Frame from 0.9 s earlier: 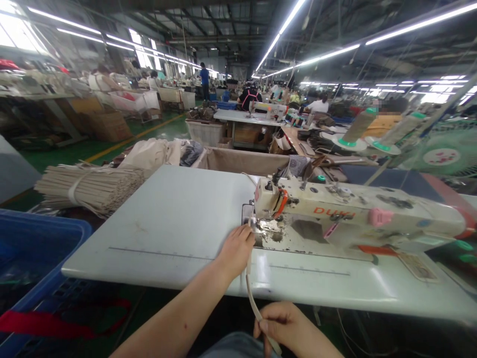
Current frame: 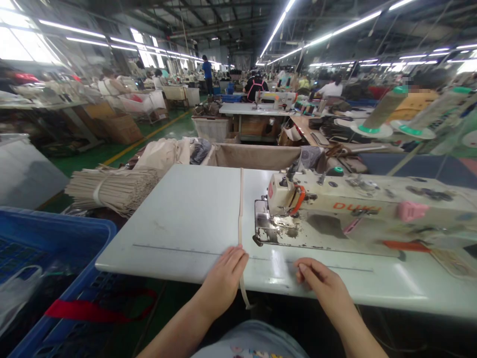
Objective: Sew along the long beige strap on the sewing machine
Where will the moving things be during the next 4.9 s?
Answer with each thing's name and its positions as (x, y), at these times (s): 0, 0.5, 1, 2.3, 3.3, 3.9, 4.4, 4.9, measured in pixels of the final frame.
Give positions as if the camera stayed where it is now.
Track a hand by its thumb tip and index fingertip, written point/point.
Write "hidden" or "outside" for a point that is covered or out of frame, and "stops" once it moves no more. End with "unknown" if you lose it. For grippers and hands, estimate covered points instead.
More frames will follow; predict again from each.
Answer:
long beige strap: (240, 237) (242, 235) (241, 234) (260, 231) (261, 229) (260, 228) (260, 228) (255, 231)
left hand: (235, 268)/(251, 256) (233, 259)/(245, 248) (243, 213)/(240, 209) (260, 220)/(257, 217) (261, 223)/(260, 221) (261, 222)/(258, 219) stops
right hand: (299, 262)/(295, 266) (302, 252)/(302, 247) (303, 253)/(302, 248) (271, 231)/(266, 227) (268, 233)/(265, 237) (268, 234)/(265, 238) (268, 234)/(265, 237) (278, 243)/(273, 241)

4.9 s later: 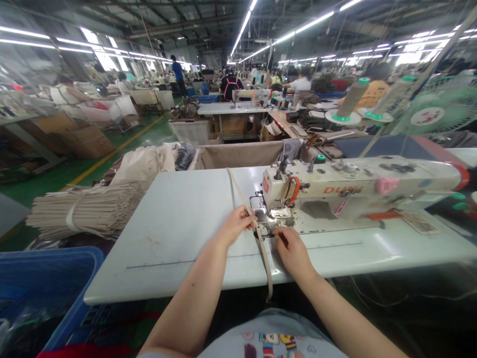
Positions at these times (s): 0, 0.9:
left hand: (257, 217)/(254, 214) (246, 208)/(241, 202)
right hand: (279, 234)/(274, 234) (303, 238)/(298, 234)

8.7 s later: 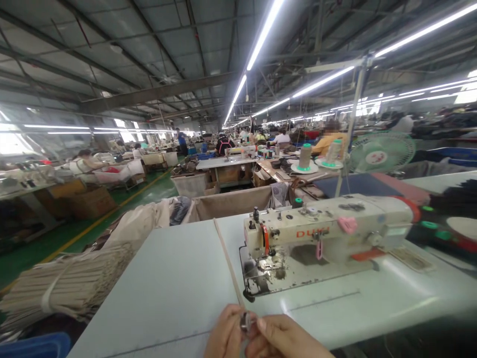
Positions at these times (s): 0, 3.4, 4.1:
empty metal bobbin: (246, 322) (228, 292) (249, 296)
right hand: (258, 314)/(247, 339) (298, 188)/(296, 190) (255, 295)/(252, 317)

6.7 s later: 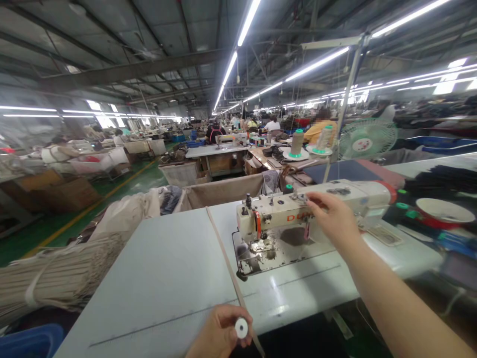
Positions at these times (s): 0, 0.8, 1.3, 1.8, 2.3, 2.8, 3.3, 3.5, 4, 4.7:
silver bobbin wound with thread: (241, 328) (254, 308) (255, 317) (261, 292) (248, 272) (244, 271) (246, 270) (247, 273) (244, 273) (246, 265)
left hand: (237, 331)/(250, 322) (249, 302)/(257, 304) (250, 309)/(260, 312) (258, 285)/(265, 286) (243, 269)/(248, 266) (239, 271)/(244, 264) (241, 271)/(246, 263) (242, 274)/(247, 266) (241, 273)/(248, 264) (244, 267)/(249, 258)
right hand: (309, 200)/(304, 195) (307, 196)/(295, 193) (326, 204)/(322, 203) unknown

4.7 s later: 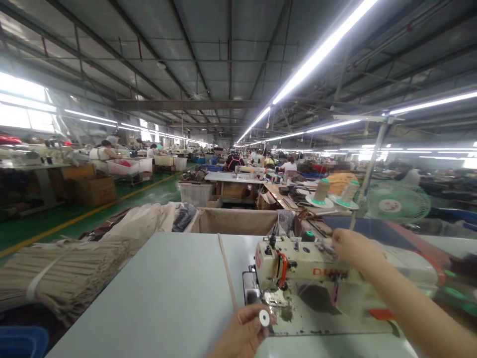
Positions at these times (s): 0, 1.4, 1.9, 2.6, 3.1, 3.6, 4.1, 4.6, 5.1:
silver bobbin wound with thread: (264, 318) hidden hidden (271, 346) outside outside hidden hidden hidden
pink thread snips: (335, 293) (335, 293) (335, 293) (335, 293) (335, 293) (335, 293) (335, 293) (336, 292) (349, 301)
right hand: (335, 238)/(332, 244) (341, 241)/(334, 244) (339, 239)/(330, 238) (336, 240)/(331, 239) (333, 242)/(331, 243) (339, 241)/(333, 240) (343, 250)/(335, 242) (337, 286)/(334, 298) (360, 298)/(348, 307)

